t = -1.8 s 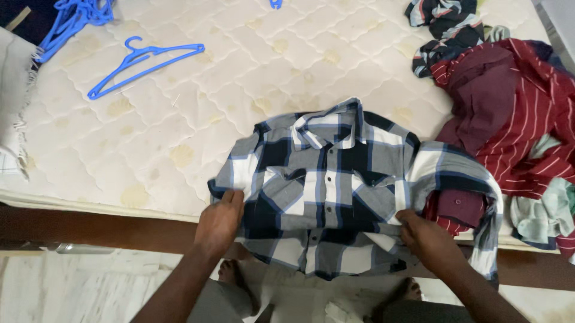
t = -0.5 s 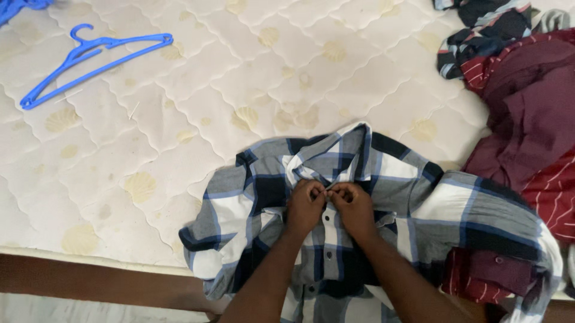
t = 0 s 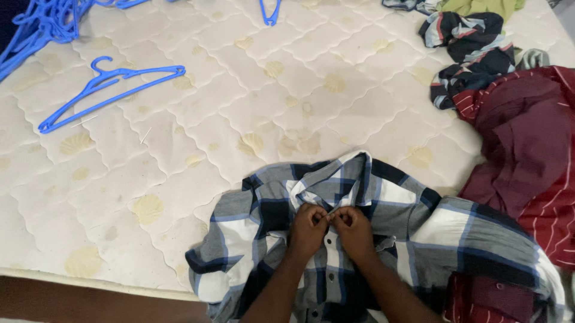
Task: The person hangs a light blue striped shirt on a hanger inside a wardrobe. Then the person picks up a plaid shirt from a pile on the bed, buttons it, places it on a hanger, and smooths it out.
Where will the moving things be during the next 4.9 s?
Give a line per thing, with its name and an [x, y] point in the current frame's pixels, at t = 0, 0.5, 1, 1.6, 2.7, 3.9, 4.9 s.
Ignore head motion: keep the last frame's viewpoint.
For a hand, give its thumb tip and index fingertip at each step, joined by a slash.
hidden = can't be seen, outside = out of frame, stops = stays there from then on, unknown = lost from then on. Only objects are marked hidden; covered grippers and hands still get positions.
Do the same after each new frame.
blue, grey and white plaid shirt: [331, 251] [333, 248] [332, 243] [331, 248] [332, 250] [330, 215] [327, 217]
left hand: [329, 217]/[325, 215] [331, 215]/[329, 210] [332, 240]/[326, 242] [331, 237]/[330, 233] [335, 242]/[332, 236] [240, 110]/[240, 113] [330, 202]/[327, 200]
right hand: [332, 215]/[333, 215] [341, 215]/[337, 213] [343, 238]/[343, 227] [336, 247]/[339, 236] [332, 250]/[338, 238] [420, 129]/[425, 128] [336, 207]/[336, 197]

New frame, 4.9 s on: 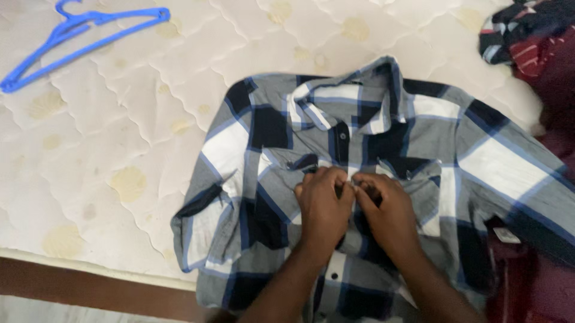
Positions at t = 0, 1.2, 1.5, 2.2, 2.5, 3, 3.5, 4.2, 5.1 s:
blue, grey and white plaid shirt: [346, 202] [347, 203] [348, 201] [343, 187] [341, 186] [340, 190] [334, 194] [333, 195] [343, 202]
left hand: [350, 185]/[347, 182] [345, 180]/[342, 169] [286, 173]/[287, 151] [248, 72]/[248, 72] [263, 84]/[262, 65] [340, 153]/[337, 150] [335, 161]/[335, 161] [335, 163]/[336, 163] [271, 182]/[266, 168]
right hand: [357, 191]/[358, 177] [379, 183]/[375, 177] [419, 187]/[427, 157] [450, 111]/[460, 102] [434, 127]/[448, 104] [352, 157]/[349, 152] [339, 164]/[339, 164] [340, 166]/[340, 166] [424, 197]/[427, 183]

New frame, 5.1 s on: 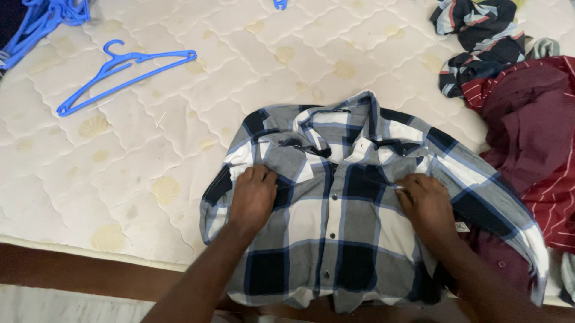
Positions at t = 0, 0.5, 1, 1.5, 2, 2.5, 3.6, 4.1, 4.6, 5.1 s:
blue, grey and white plaid shirt: [334, 199] [331, 200] [333, 199] [328, 194] [329, 198] [328, 200] [327, 201] [331, 204] [328, 193] [325, 186]
left hand: [277, 185]/[273, 174] [272, 195]/[270, 180] [256, 176]/[257, 167] [256, 134]/[255, 128] [333, 167]/[326, 163] [326, 176]/[327, 175] [325, 179]/[326, 176] [278, 192]/[273, 174] [248, 148]/[249, 145] [309, 163]/[307, 159]
right hand: [396, 193]/[398, 182] [405, 190]/[406, 183] [412, 182]/[414, 178] [396, 157]/[401, 153] [340, 170]/[338, 170] [331, 177]/[330, 177] [331, 179]/[330, 180] [387, 208]/[394, 189] [414, 171]/[411, 164] [376, 169]/[378, 160]

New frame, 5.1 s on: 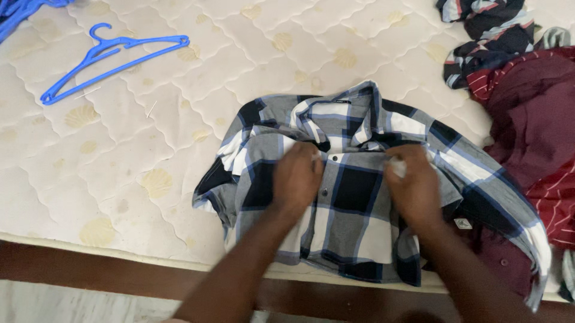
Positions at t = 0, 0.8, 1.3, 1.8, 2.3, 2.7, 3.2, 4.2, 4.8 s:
blue, grey and white plaid shirt: [334, 184] [337, 184] [335, 185] [337, 186] [346, 193] [344, 178] [343, 178] [337, 173] [338, 173]
left hand: [318, 160]/[315, 155] [334, 172]/[331, 170] [332, 172]/[330, 171] [332, 169]/[332, 165] [269, 181]/[267, 177] [262, 128]/[256, 131] [336, 165]/[329, 162] [327, 178]/[326, 178] [325, 159]/[324, 154]
right hand: [389, 168]/[392, 158] [340, 172]/[338, 170] [339, 173]/[338, 175] [342, 174]/[341, 173] [425, 200]/[426, 192] [432, 159]/[433, 154] [354, 172]/[352, 166] [331, 178]/[330, 181] [347, 171]/[343, 170]

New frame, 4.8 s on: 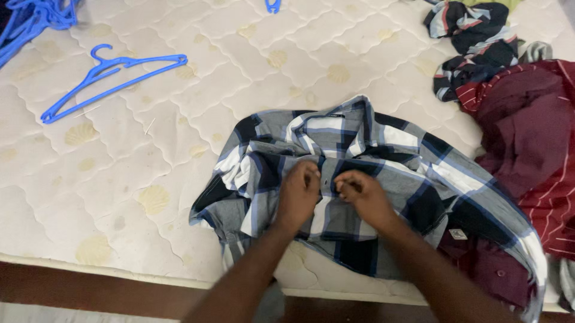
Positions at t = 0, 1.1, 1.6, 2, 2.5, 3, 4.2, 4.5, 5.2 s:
blue, grey and white plaid shirt: [332, 187] [336, 177] [468, 188] [432, 203] [353, 194] [330, 159] [323, 164] [325, 165] [308, 174]
left hand: [319, 173]/[317, 168] [247, 95]/[246, 96] unknown
right hand: [341, 184]/[338, 183] [433, 115]/[439, 108] outside outside [529, 31]/[545, 29] [411, 65]/[417, 62] [318, 139]/[317, 116] unknown

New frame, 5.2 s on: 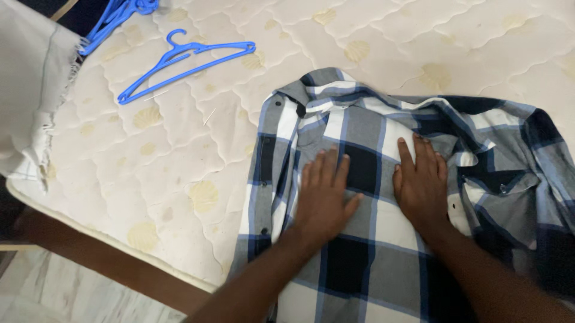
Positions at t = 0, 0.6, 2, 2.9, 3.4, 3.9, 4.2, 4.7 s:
blue, grey and white plaid shirt: [382, 211] [384, 206] [401, 185] [386, 196] [379, 194] [382, 197] stops
left hand: [361, 196]/[343, 156] [382, 170]/[381, 143] [372, 171]/[371, 142] [268, 158]/[257, 150] [247, 139]/[238, 126] [107, 129]/[100, 105] [297, 219]/[306, 202] [350, 241]/[348, 204]
right hand: [397, 169]/[404, 141] [396, 170]/[403, 142] [356, 96]/[359, 63] [379, 149]/[377, 122] stops

